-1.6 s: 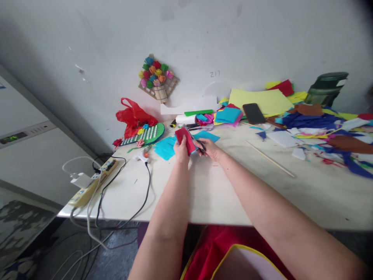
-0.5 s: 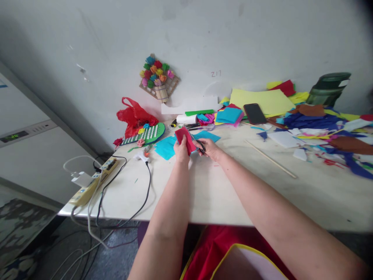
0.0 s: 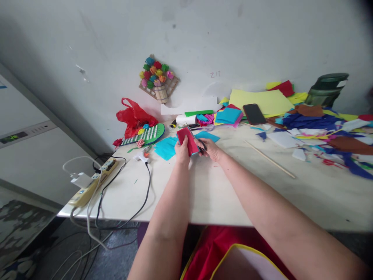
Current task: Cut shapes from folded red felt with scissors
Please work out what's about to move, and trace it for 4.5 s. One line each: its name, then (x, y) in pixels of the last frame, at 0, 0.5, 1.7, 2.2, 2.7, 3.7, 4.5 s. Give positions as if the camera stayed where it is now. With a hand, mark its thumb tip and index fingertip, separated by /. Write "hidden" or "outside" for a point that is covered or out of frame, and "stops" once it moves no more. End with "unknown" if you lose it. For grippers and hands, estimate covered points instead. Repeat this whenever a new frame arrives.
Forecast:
right hand: (194, 142)/(197, 146) (193, 141)/(197, 145) (195, 140)/(199, 145) (195, 139)/(199, 145) (197, 137)/(197, 143) (199, 136)/(195, 143) (197, 139)/(197, 145)

